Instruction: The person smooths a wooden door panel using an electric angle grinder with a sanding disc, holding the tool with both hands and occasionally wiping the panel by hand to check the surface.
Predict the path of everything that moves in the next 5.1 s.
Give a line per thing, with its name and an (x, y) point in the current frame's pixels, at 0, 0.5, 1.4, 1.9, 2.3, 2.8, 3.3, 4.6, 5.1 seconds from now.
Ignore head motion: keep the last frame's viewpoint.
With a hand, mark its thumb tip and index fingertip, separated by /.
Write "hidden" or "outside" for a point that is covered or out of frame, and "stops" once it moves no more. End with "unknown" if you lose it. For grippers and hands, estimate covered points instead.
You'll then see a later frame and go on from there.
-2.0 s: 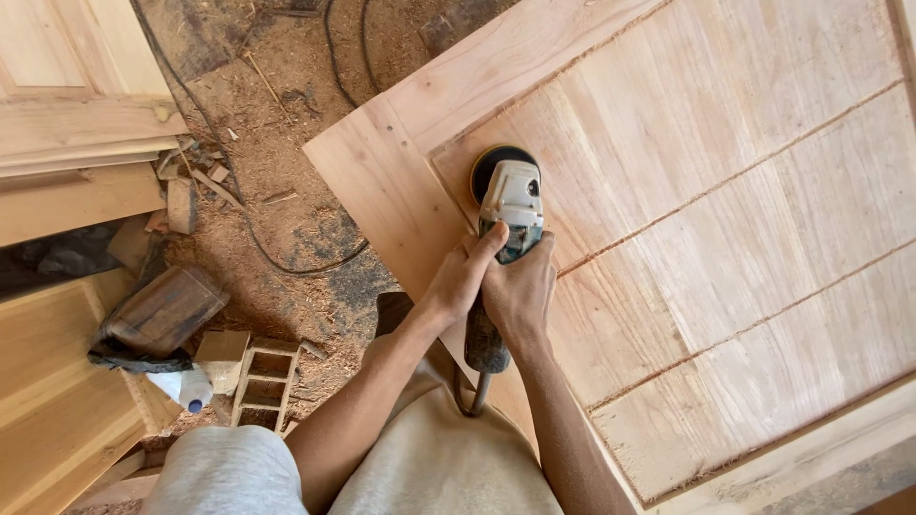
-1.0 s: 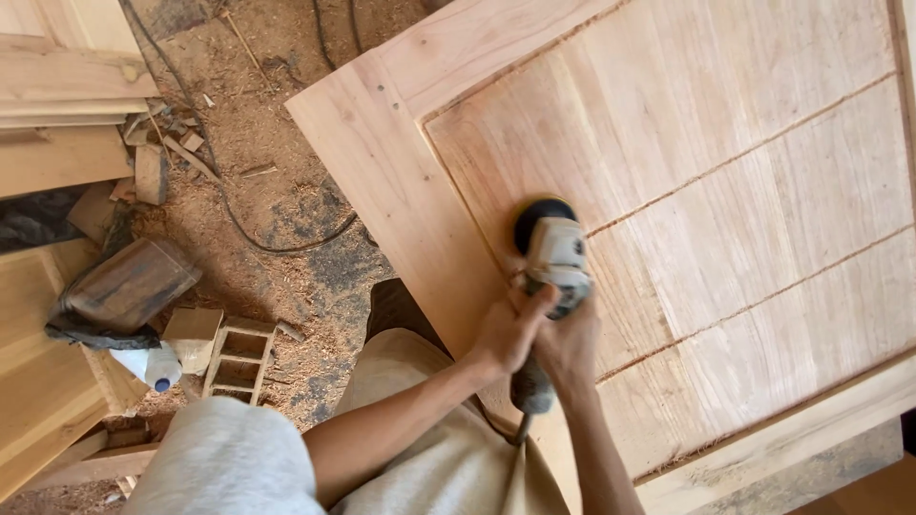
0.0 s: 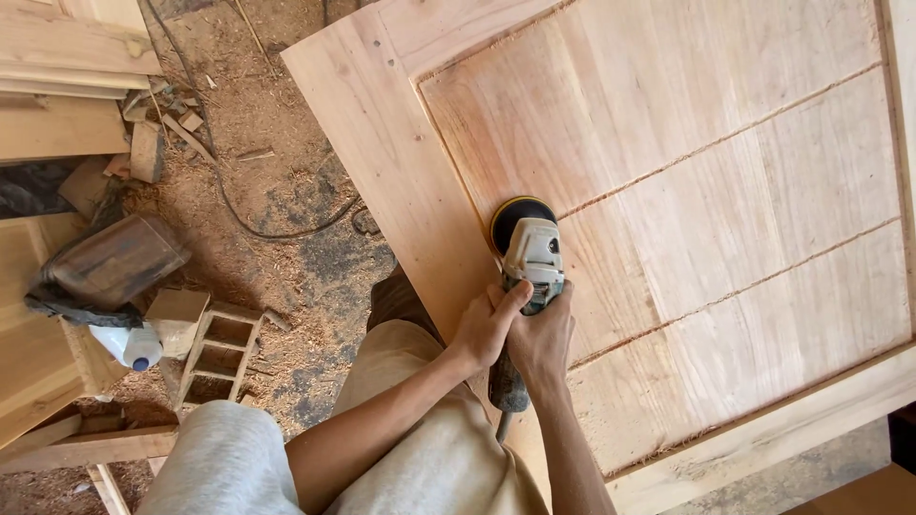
angle grinder with sanding disc: (528, 289) (519, 277) (469, 161) (461, 156) (461, 158) (463, 163) (498, 245) (560, 268) (527, 204)
left hand: (524, 286)/(512, 316) (516, 274)/(507, 306) (460, 145)/(468, 196) (451, 142)/(457, 196) (448, 145)/(454, 193) (447, 143)/(459, 185) (489, 236)/(484, 269) (562, 258)/(551, 278) (514, 180)/(522, 200)
right hand: (502, 291)/(541, 290) (484, 276)/(529, 276) (430, 154)/(484, 165) (422, 151)/(476, 161) (419, 150)/(473, 161) (421, 150)/(479, 165) (462, 241)/(514, 247) (534, 254)/(568, 268) (508, 188)/(541, 209)

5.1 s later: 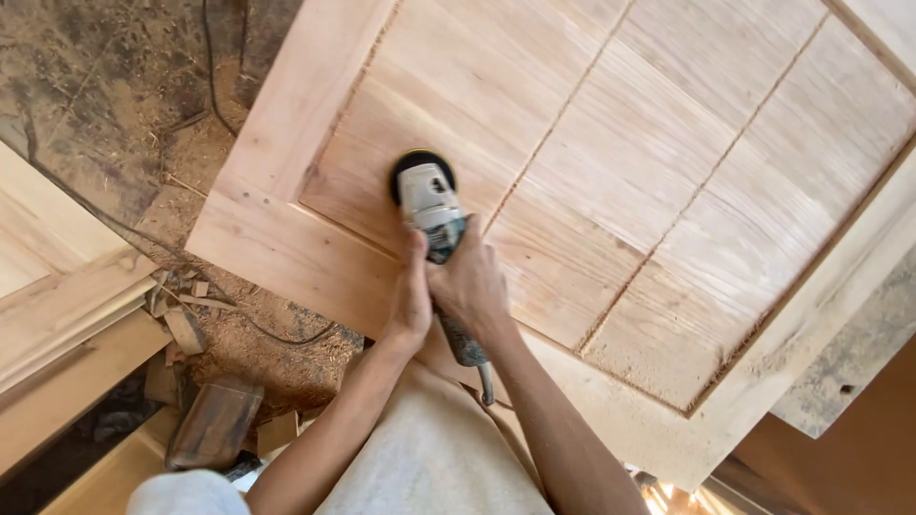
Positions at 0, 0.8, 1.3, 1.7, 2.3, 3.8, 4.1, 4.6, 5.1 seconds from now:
angle grinder with sanding disc: (444, 240) (591, 302) (582, 239) (589, 205) (603, 142) (655, 397) (616, 385) (613, 394) (625, 377)
left hand: (414, 235)/(448, 229) (593, 301)/(587, 337) (571, 222)/(543, 246) (583, 191)/(577, 217) (606, 127)/(592, 165) (661, 400)/(640, 404) (617, 388)/(602, 394) (614, 395)/(599, 402) (627, 378)/(611, 389)
right hand: (412, 245)/(459, 237) (559, 298)/(598, 291) (544, 240)/(585, 234) (548, 206)/(593, 199) (566, 143)/(590, 142) (626, 403)/(662, 388) (581, 392)/(620, 376) (579, 397)/(617, 382) (596, 382)/(633, 372)

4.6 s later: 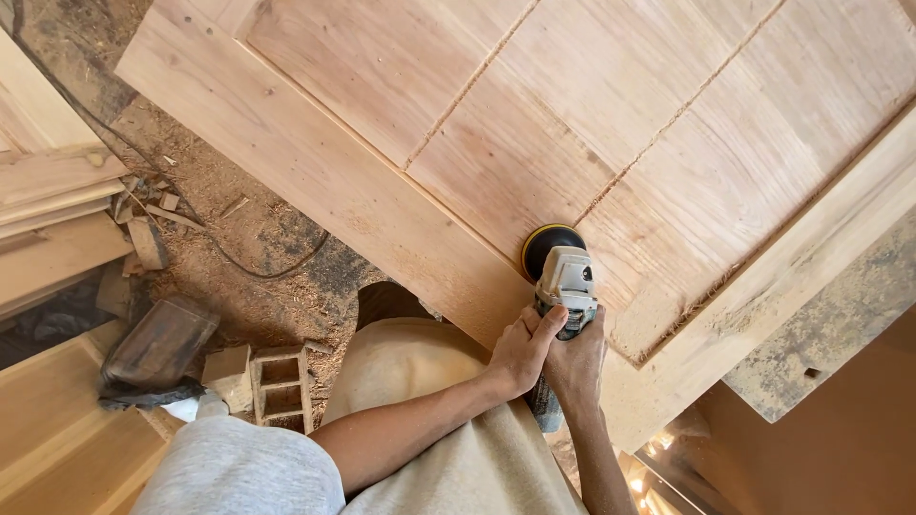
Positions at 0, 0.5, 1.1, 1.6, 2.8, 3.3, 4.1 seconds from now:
angle grinder with sanding disc: (564, 315) (580, 299) (687, 230) (637, 264) (728, 156) (627, 157) (554, 106)
left hand: (562, 308)/(549, 330) (580, 292)/(565, 319) (707, 218)/(675, 247) (651, 251)/(618, 265) (757, 143)/(694, 179) (640, 132)/(602, 199) (548, 81)/(540, 153)
right hand: (526, 310)/(571, 307) (547, 296)/(590, 298) (655, 224)/(687, 222) (608, 252)/(652, 253) (707, 143)/(699, 167) (592, 154)/(606, 178) (522, 103)/(552, 116)

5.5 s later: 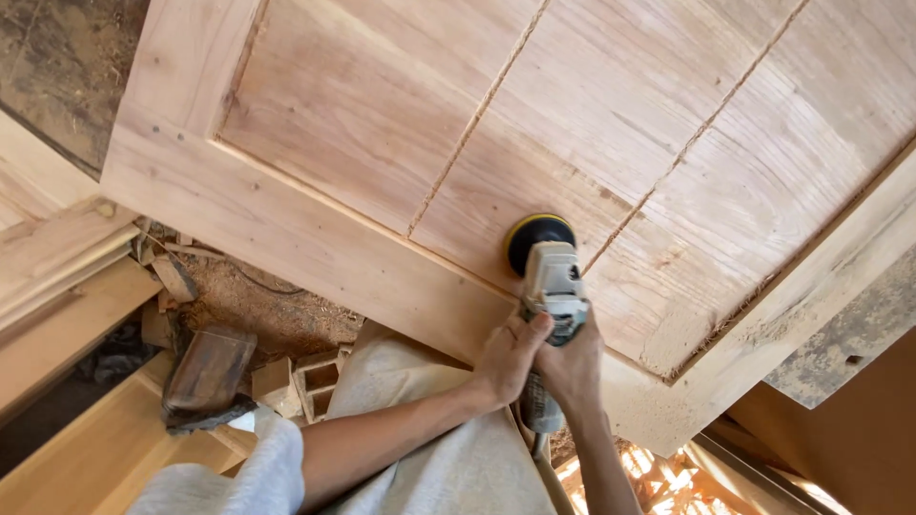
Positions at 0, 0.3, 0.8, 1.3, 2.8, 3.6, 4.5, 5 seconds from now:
angle grinder with sanding disc: (552, 309) (545, 318) (533, 325) (463, 283) (639, 241) (633, 255) (675, 328) (673, 289)
left hand: (547, 317)/(548, 305) (537, 331)/(550, 331) (521, 332)/(531, 328) (442, 287)/(470, 283) (651, 232)/(615, 287) (638, 252)/(605, 296) (685, 328)/(642, 350) (690, 286)/(647, 310)
right hand: (516, 322)/(552, 304) (512, 335)/(549, 314) (506, 341)/(536, 316) (436, 302)/(480, 286) (607, 236)/(622, 242) (600, 247)/(624, 249) (649, 316)/(658, 326) (646, 280)/(658, 287)

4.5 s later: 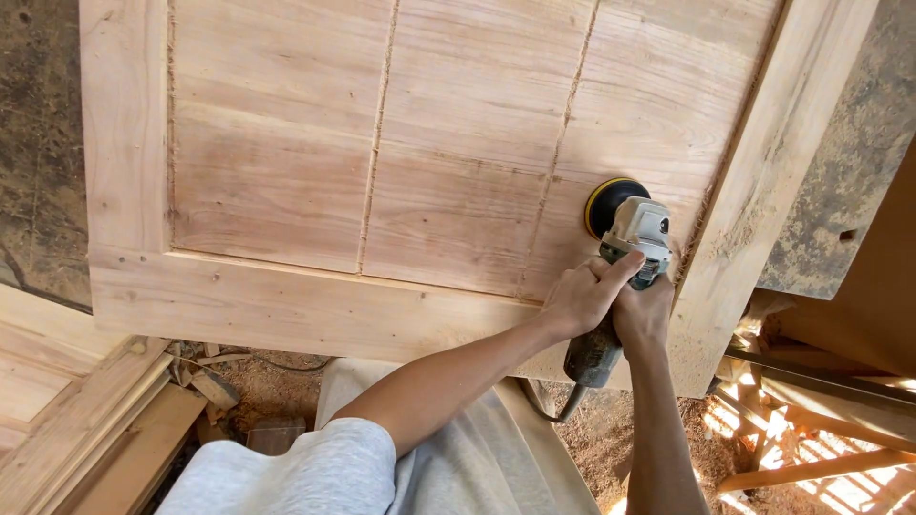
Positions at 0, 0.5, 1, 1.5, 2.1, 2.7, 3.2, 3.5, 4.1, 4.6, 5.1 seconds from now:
angle grinder with sanding disc: (627, 266) (606, 231) (590, 240) (631, 275) (649, 277) (659, 269) (622, 272) (648, 271) (671, 266) (614, 311) (636, 312)
left hand: (628, 262)/(612, 298) (608, 222)/(598, 259) (590, 233)/(584, 264) (642, 267)/(613, 298) (659, 263)/(630, 292) (675, 251)/(640, 260) (631, 259)/(598, 268) (663, 254)/(627, 256) (687, 249)/(651, 261) (610, 296)/(594, 306) (644, 297)/(617, 314)
right hand: (598, 264)/(616, 270) (577, 232)/(599, 235) (560, 242)/(588, 236) (607, 267)/(620, 270) (640, 274)/(653, 281) (659, 263)/(666, 272) (624, 269)/(635, 276) (640, 269)/(649, 271) (666, 263)/(677, 272) (619, 321)/(628, 322) (639, 310)/(642, 316)

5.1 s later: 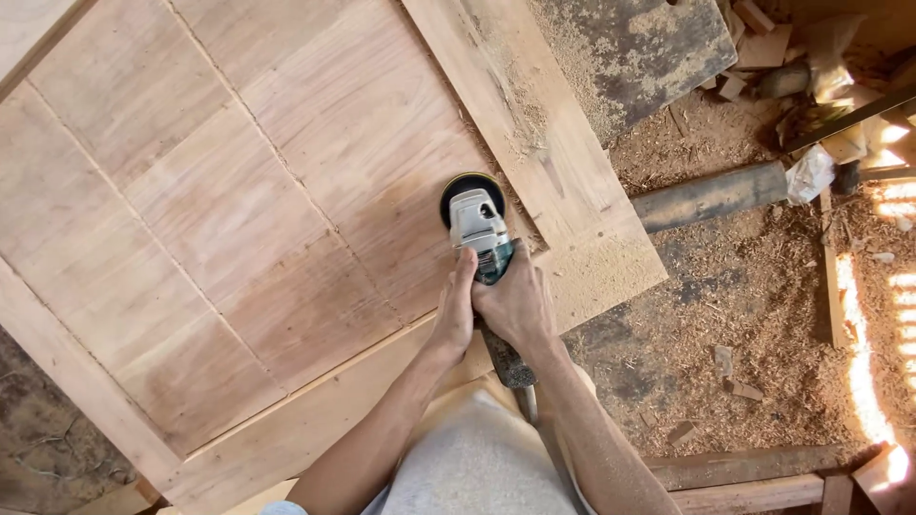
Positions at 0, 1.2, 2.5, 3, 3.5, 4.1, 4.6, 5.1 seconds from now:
angle grinder with sanding disc: (487, 263) (505, 289) (505, 284) (527, 278) (452, 310) (482, 264) (444, 227) (408, 302)
left hand: (464, 254)/(499, 266) (490, 277)/(516, 295) (478, 288)/(518, 288) (514, 296)/(557, 294) (435, 331)/(483, 302) (461, 279)/(520, 275) (421, 242)/(476, 223) (380, 325)/(438, 290)
right hand: (463, 271)/(502, 258) (484, 295)/(519, 294) (480, 304)/(513, 261) (513, 309)/(526, 266) (443, 340)/(454, 291) (470, 284)/(489, 246) (429, 254)/(444, 215) (403, 327)/(415, 282)

